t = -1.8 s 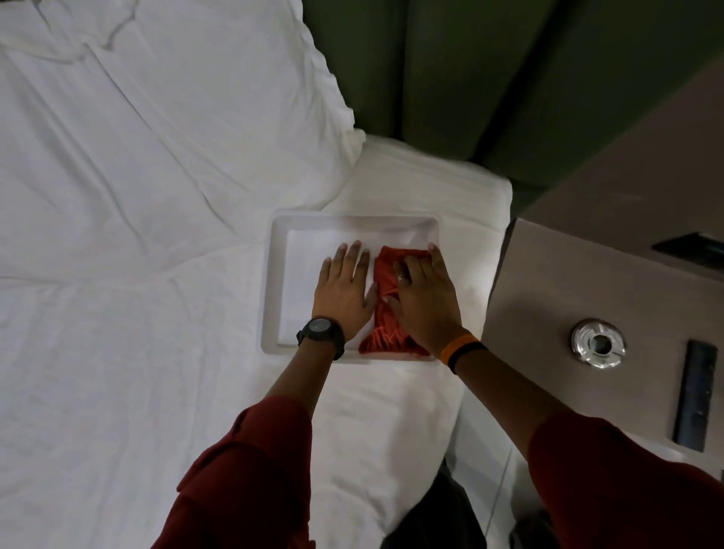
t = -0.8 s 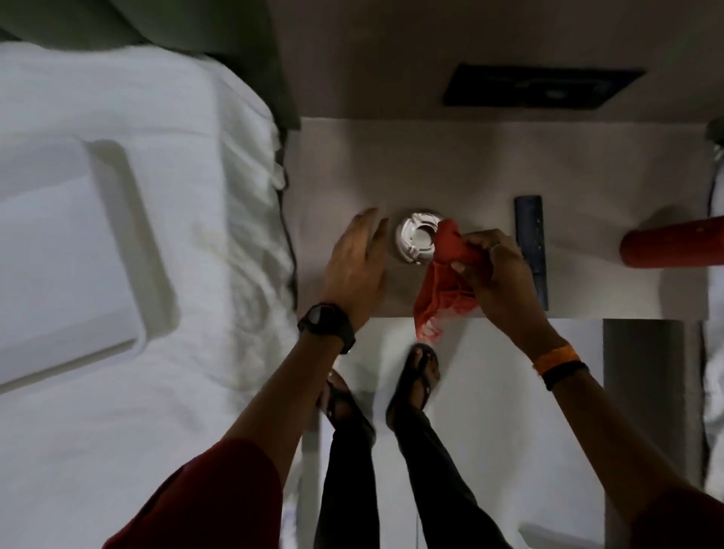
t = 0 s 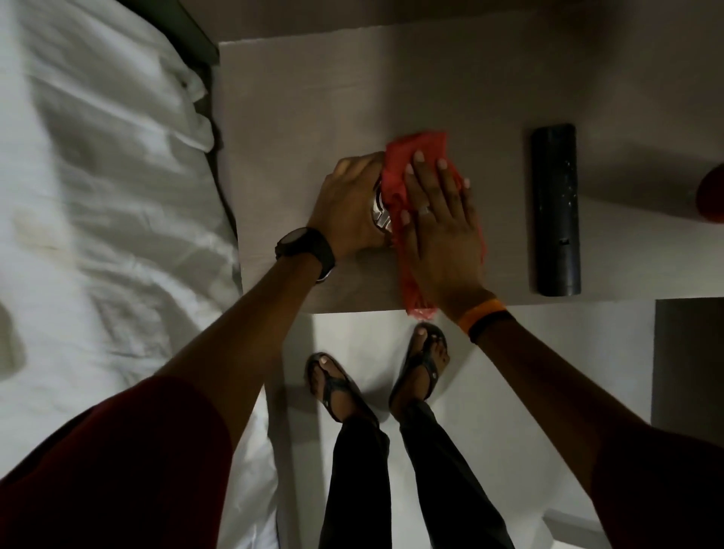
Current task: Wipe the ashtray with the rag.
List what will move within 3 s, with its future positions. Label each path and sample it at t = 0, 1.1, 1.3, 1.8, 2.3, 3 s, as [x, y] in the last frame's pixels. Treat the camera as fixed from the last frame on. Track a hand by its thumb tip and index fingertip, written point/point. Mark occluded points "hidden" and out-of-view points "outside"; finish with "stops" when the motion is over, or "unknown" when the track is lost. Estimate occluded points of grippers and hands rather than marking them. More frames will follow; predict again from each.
red rag: [424, 209] [434, 204] [435, 202] [433, 233] [434, 256] [431, 230]
round metal ashtray: [394, 206] [391, 219] [395, 220] [397, 238] [395, 224] [392, 226]
left hand: [410, 226]/[391, 167] [412, 243]/[368, 168] [420, 232]/[365, 148] [402, 278]/[368, 217] [405, 257]/[383, 191] [406, 256]/[381, 189]
right hand: [407, 213]/[416, 169] [400, 190]/[391, 151] [398, 189]/[397, 148] [412, 218]/[421, 178] [413, 258]/[426, 216] [409, 215]/[422, 178]

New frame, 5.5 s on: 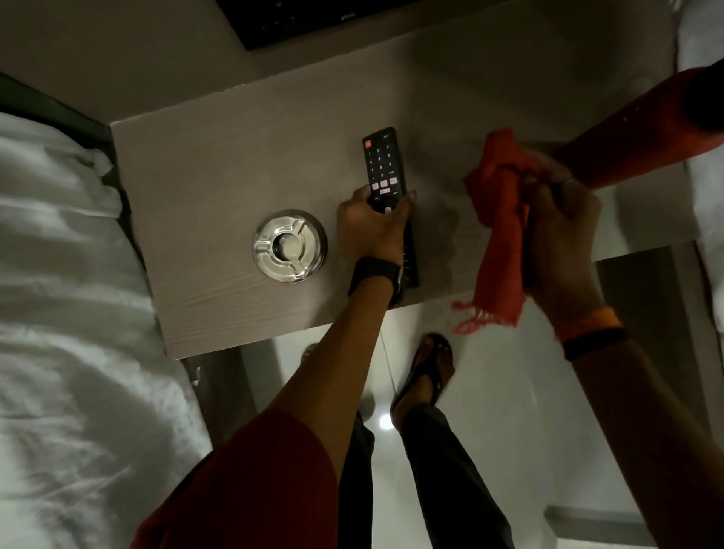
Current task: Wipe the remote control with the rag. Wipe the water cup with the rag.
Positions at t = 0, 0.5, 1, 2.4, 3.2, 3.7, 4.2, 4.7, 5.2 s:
red rag: [502, 226] [567, 178] [627, 133] [633, 148] [643, 163] [686, 146] [640, 186] [575, 159] [552, 267]
black remote control: [390, 206] [441, 205] stops
red water bottle with black lid: [645, 130] [645, 130] [539, 105] [498, 175] [525, 145] [510, 142] [503, 179] [488, 94] [536, 128]
left hand: [416, 194]/[382, 193] [549, 130]/[496, 93] outside [523, 187]/[504, 145] [591, 136]/[654, 131] [631, 124]/[615, 56] [577, 176]/[641, 105] [567, 79]/outside [625, 109]/[713, 33]

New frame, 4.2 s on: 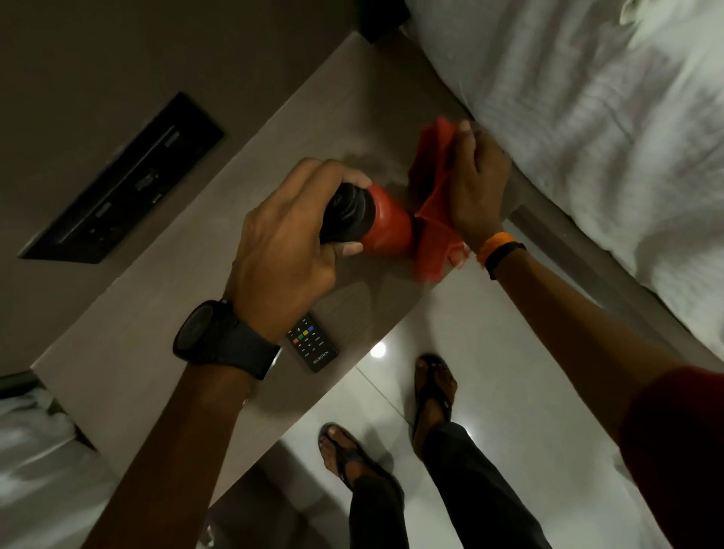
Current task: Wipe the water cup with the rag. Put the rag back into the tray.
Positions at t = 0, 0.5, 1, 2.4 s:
red rag: [437, 201] [393, 195] [425, 288] outside
red water bottle with black lid: [373, 218] [300, 173] [370, 164] hidden
left hand: [352, 251]/[353, 189] [281, 210]/[273, 140] [357, 185]/[372, 113] outside
right hand: [450, 132]/[433, 154] [361, 231]/[348, 195] [431, 315]/[408, 298] outside

